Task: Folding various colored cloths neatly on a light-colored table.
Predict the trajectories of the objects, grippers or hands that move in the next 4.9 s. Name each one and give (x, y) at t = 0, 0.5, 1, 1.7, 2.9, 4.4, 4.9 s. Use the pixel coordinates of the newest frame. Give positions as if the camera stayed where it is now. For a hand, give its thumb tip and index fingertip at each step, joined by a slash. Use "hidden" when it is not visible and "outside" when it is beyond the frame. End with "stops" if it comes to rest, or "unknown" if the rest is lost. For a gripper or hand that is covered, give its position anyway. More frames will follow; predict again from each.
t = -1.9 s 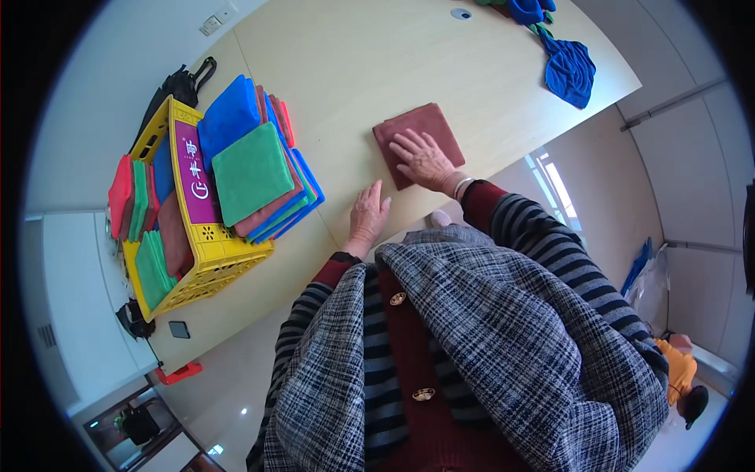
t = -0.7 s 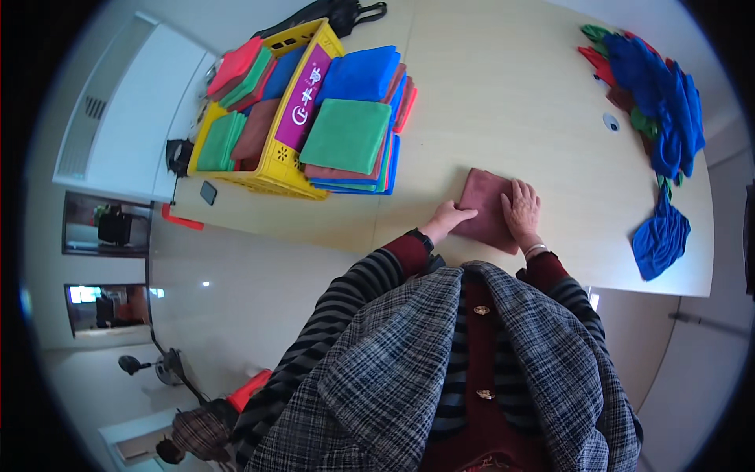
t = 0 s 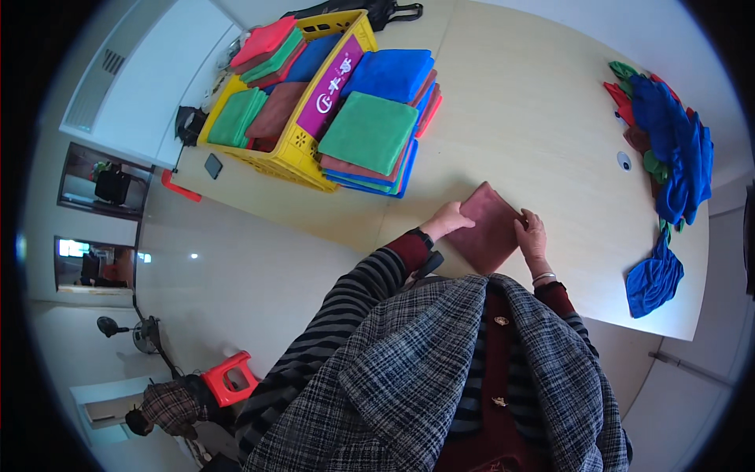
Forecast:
reddish-brown cloth: (485, 228) (481, 231) (418, 114) (368, 124) stops
blue cloth: (654, 280) (654, 280) (654, 280) (654, 280) (574, 233) (519, 243) (532, 243)
left hand: (478, 223)/(473, 215) (476, 215)/(474, 202) (396, 105)/(400, 91) (362, 121)/(357, 98) (558, 229)/(577, 226) (545, 254)/(556, 248) (548, 266)/(554, 258)
right hand: (518, 221)/(524, 210) (510, 238)/(514, 232) (516, 237)/(514, 237) (538, 250)/(538, 248) (570, 246)/(568, 241) (570, 255)/(566, 253) (579, 256)/(576, 254)

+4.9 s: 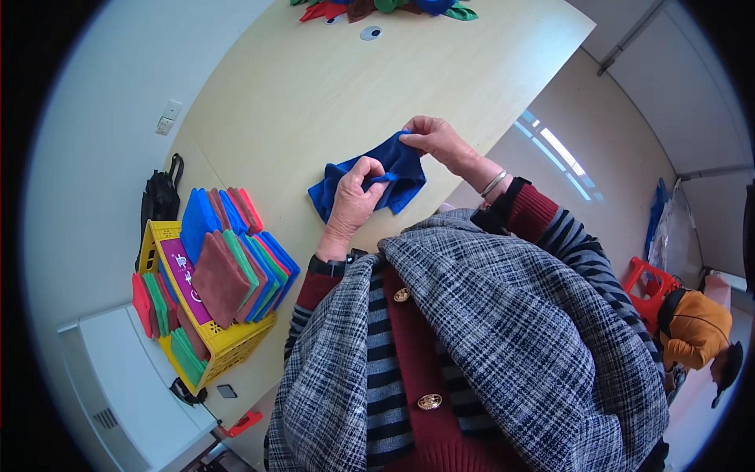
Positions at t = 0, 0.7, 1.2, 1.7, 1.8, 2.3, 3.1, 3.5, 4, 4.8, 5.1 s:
blue cloth: (383, 175) (378, 186) (380, 190) (383, 150) (382, 143) (356, 125) (328, 112) (275, 161) (370, 152) (365, 147) (363, 145)
left hand: (387, 182)/(381, 173) (367, 168)/(362, 155) (370, 176)/(363, 163) (322, 219)/(314, 209) (307, 216)/(300, 207) (240, 196)/(230, 190) (223, 157)/(217, 156) (194, 125)/(194, 125) (334, 139)/(333, 136) (359, 218)/(350, 212) (343, 219)/(340, 214)
right hand: (399, 139)/(398, 140) (379, 159)/(374, 159) (376, 161)/(373, 157) (416, 81)/(406, 77) (425, 64)/(414, 58) (436, 29)/(424, 24) (386, 25)/(385, 23) (371, 153)/(368, 149) (438, 159)/(439, 162) (434, 140)/(428, 133) (435, 137)/(426, 132)

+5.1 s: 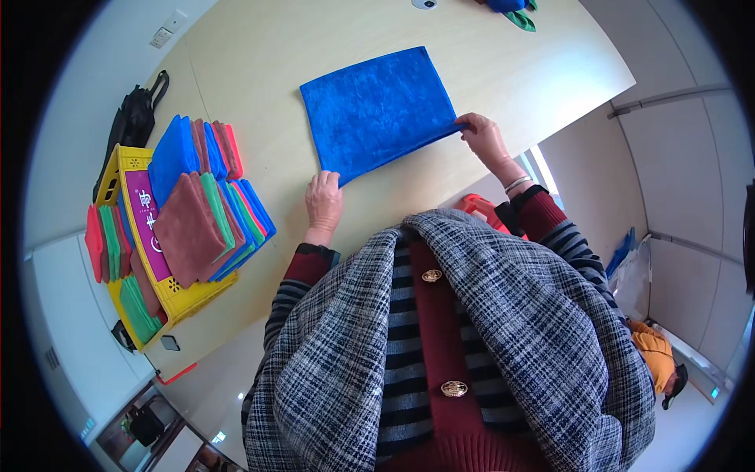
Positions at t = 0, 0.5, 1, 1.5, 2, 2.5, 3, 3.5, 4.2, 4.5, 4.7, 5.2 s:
blue cloth: (377, 112) (380, 135) (378, 131) (377, 129) (376, 130) (377, 144) (377, 144) (375, 143) (385, 139) stops
left hand: (338, 186)/(337, 180) (333, 204)/(330, 198) (313, 149)/(311, 151) (309, 136)/(305, 140) (323, 173)/(315, 173) (326, 191)/(317, 191) (319, 173)/(304, 167) (319, 173)/(308, 164) (363, 165)/(347, 139) (354, 160)/(335, 139) (345, 160)/(326, 141) (367, 153)/(356, 131)
right hand: (463, 132)/(455, 123) (468, 140)/(461, 139) (432, 91)/(427, 90) (430, 85)/(428, 86) (437, 114)/(445, 114) (442, 119)/(449, 120) (427, 101)/(433, 104) (428, 106)/(430, 101) (399, 131)/(399, 105) (427, 113)/(429, 91) (425, 113)/(426, 91) (377, 150)/(368, 126)

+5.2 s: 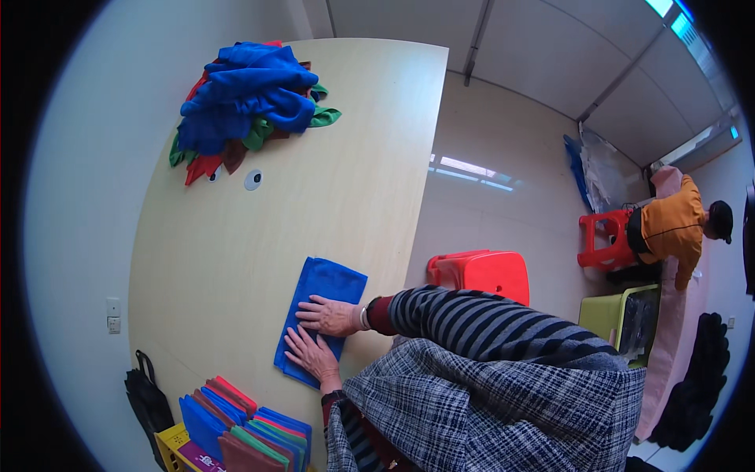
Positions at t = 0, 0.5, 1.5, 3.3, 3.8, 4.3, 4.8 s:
left hand: (318, 335)/(297, 326) (314, 344)/(292, 338) (336, 320)/(316, 310) (312, 361)/(290, 362) (307, 366)/(297, 365) (295, 364)/(280, 353) (318, 296)/(313, 296)
right hand: (320, 330)/(300, 320) (319, 310)/(302, 295) (321, 313)/(303, 300) (350, 257)/(339, 244) (311, 332)/(292, 314) (315, 346)/(295, 332) (364, 348)/(343, 342)

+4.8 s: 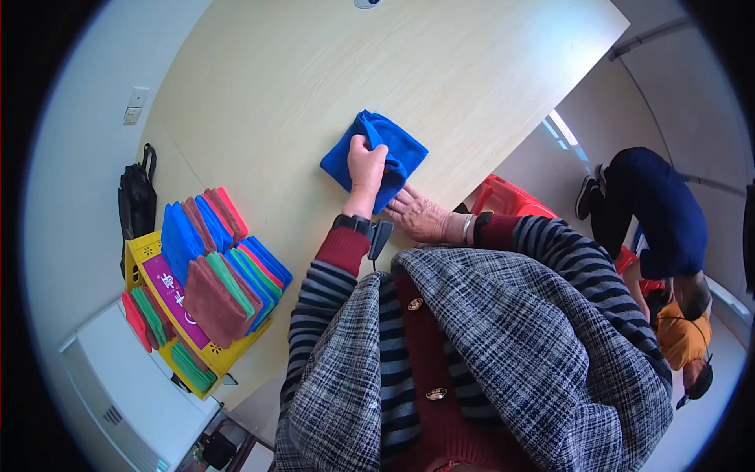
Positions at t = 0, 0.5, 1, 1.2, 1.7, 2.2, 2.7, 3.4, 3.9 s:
blue cloth: (374, 159) (373, 158) (367, 158) (367, 158) (367, 158) (367, 158) (382, 161) (305, 225) (299, 238)
left hand: (381, 146)/(374, 142) (384, 136)/(376, 138) (365, 184)/(354, 165) (371, 184)/(354, 159) (373, 195)/(339, 166) (392, 212)/(373, 183) (359, 177)/(334, 167) (281, 240)/(270, 234) (309, 235)/(311, 228)
right hand: (398, 225)/(379, 207) (402, 219)/(382, 205) (397, 224)/(392, 216) (381, 216)/(378, 206) (353, 178)/(346, 159) (371, 141)/(362, 118) (401, 157)/(397, 125) (332, 206)/(318, 187) (385, 168)/(379, 166)

